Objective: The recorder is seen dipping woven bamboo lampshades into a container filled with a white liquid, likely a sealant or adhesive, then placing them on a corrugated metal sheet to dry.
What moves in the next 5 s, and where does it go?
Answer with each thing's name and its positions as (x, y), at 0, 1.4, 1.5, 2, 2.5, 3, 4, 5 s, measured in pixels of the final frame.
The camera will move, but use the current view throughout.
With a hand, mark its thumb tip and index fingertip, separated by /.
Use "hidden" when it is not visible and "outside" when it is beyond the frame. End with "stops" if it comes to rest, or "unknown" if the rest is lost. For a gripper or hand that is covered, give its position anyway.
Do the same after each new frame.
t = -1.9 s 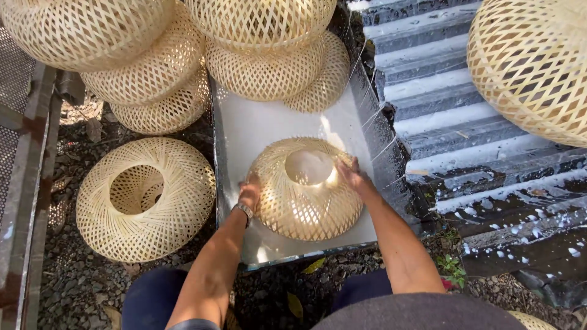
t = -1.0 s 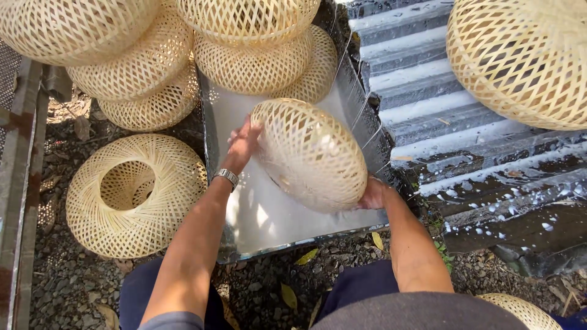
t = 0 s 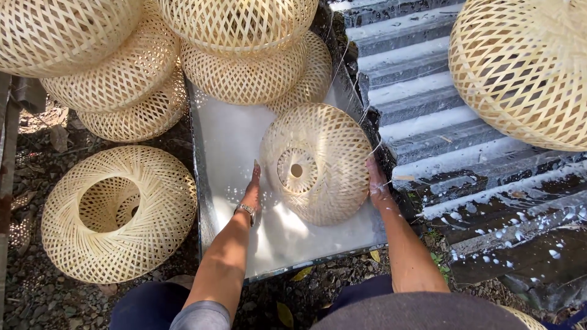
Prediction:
woven bamboo lampshade: (316, 164) (303, 175) (302, 172) (368, 38) hidden outside hidden hidden
woven bamboo lampshade: (62, 27) (62, 27) (62, 27) (62, 27) (62, 27) (62, 27) (62, 27) (170, 119)
left hand: (257, 165)/(259, 170) (219, 130)/(236, 133) (221, 132)/(202, 139) outside unknown
right hand: (368, 167)/(365, 158) (388, 152)/(352, 170) (407, 153)/(369, 164) outside/(531, 123) unknown

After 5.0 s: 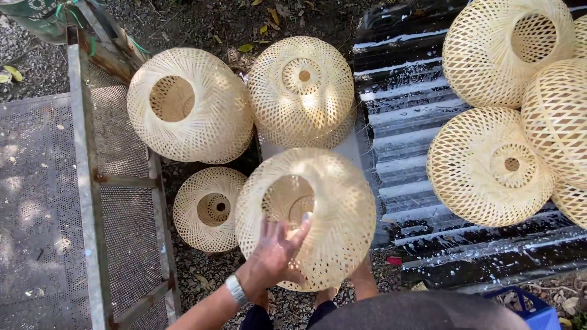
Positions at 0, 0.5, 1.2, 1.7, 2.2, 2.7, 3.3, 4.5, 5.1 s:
woven bamboo lampshade: (305, 218) (330, 204) (321, 192) (316, 196) (314, 207) (328, 191) (326, 190) (339, 217) (375, 172)
left hand: (306, 282)/(307, 217) (325, 245)/(324, 211) (307, 188)/(299, 173) (303, 191)/(291, 177) (291, 191)/(276, 188) (302, 188)/(289, 173) (304, 180)/(288, 168) (288, 206)/(286, 214) (287, 170)/(301, 160)
right hand: (329, 245)/(337, 228) (354, 233)/(371, 229) (336, 203)/(353, 191) (332, 203)/(348, 193) (337, 217)/(344, 208) (351, 204)/(367, 193) (356, 200)/(360, 197) (374, 200)/(393, 193) (453, 193)/(434, 181)

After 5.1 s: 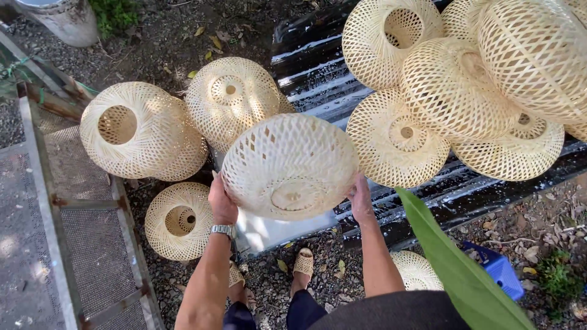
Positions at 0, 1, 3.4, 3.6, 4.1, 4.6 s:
woven bamboo lampshade: (290, 167) (277, 179) (435, 12) (432, 9) (451, 19) (451, 19)
left hand: (214, 175)/(228, 166) (238, 204)/(221, 188) (221, 269)/(217, 262) (230, 255)/(225, 255) (273, 170)/(252, 158) (255, 225)/(243, 218)
right hand: (362, 176)/(353, 169) (340, 178)/(340, 169) (439, 20)/(502, 11) (432, 21)/(495, 3) (292, 178)/(293, 158) (280, 230)/(289, 221)

